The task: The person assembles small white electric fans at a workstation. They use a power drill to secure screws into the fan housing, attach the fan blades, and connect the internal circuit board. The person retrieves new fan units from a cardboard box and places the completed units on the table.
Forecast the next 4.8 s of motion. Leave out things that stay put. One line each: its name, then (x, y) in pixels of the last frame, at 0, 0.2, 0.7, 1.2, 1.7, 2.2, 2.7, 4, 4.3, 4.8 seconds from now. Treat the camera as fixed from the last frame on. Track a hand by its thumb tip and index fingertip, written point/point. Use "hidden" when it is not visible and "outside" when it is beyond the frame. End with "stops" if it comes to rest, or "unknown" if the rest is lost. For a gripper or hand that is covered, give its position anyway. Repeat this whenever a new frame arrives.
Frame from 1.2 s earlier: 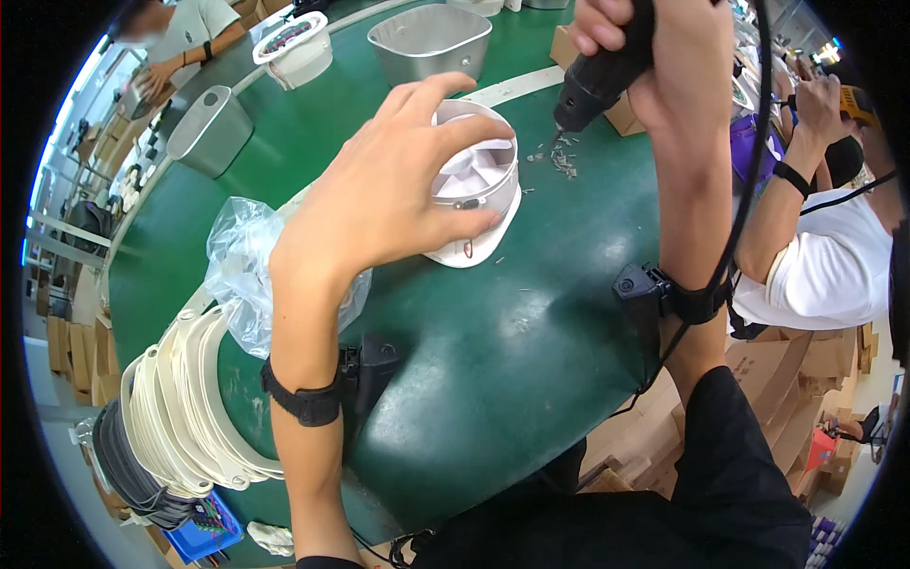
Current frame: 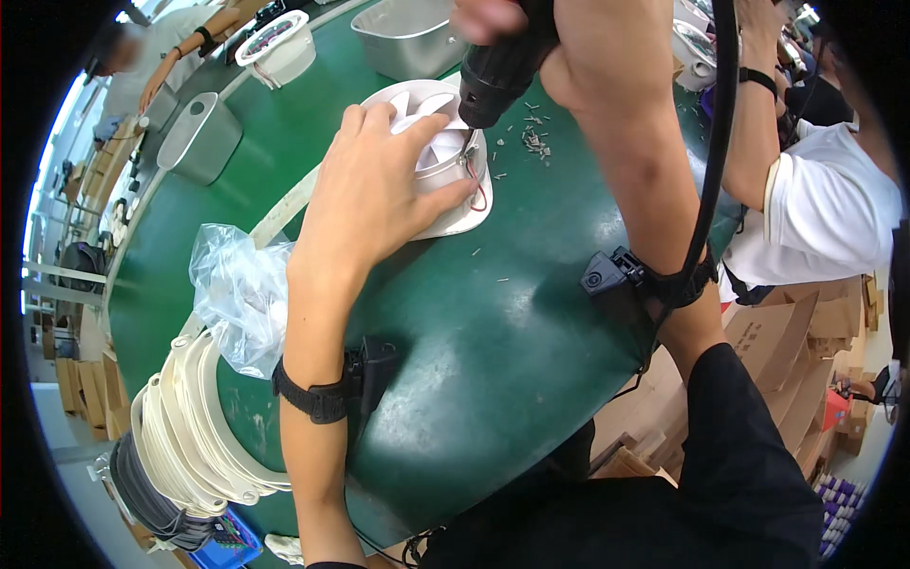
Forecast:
white electric fan unit: (434, 159) (444, 152) (432, 154) (433, 144) (436, 131) (439, 118) (459, 129) (505, 204) (541, 222) (486, 199)
black corded electric screwdriver: (518, 40) (534, 31) (495, 58) (537, 25) outside outside (546, 12) (612, 192) stops
left hand: (458, 183)/(440, 121) (465, 179)/(448, 115) (465, 187)/(453, 123) (468, 180)/(452, 124) (459, 164)/(456, 123) (459, 171)/(444, 145) (454, 167)/(452, 138) (432, 139)/(422, 122) (460, 139)/(447, 132) (439, 132)/(418, 121)

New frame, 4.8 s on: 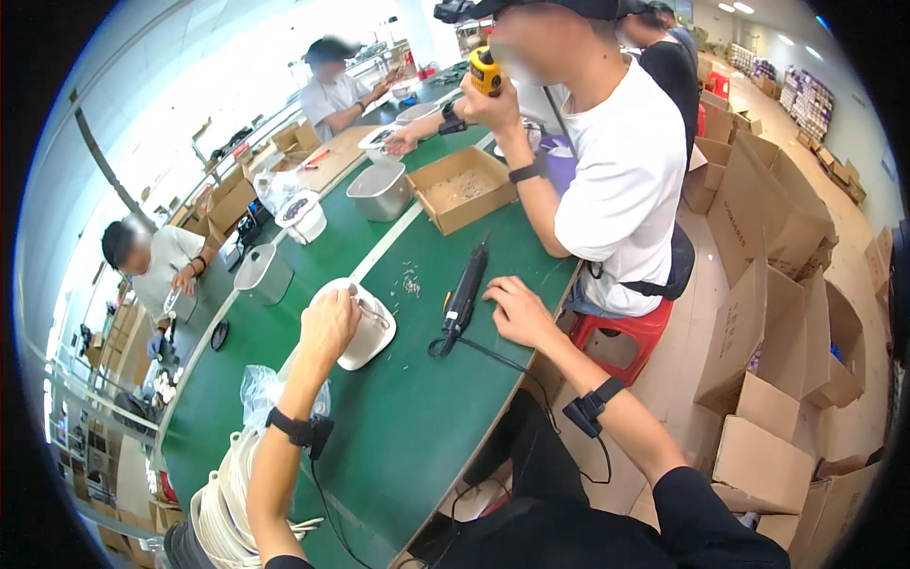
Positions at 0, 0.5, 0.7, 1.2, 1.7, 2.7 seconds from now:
white electric fan unit: (358, 324) (347, 328) (312, 346) (271, 352) hidden hidden
left hand: (357, 301)/(346, 299) (370, 334)/(344, 277) (329, 346)/(304, 297) (371, 375)/(377, 333) (394, 376)/(390, 348) (329, 350)/(325, 315)
right hand: (498, 308)/(489, 297) (504, 307)/(494, 297) (507, 307)/(495, 299) (495, 283)/(493, 279) (706, 519)/(699, 523) (669, 521)/(700, 513)

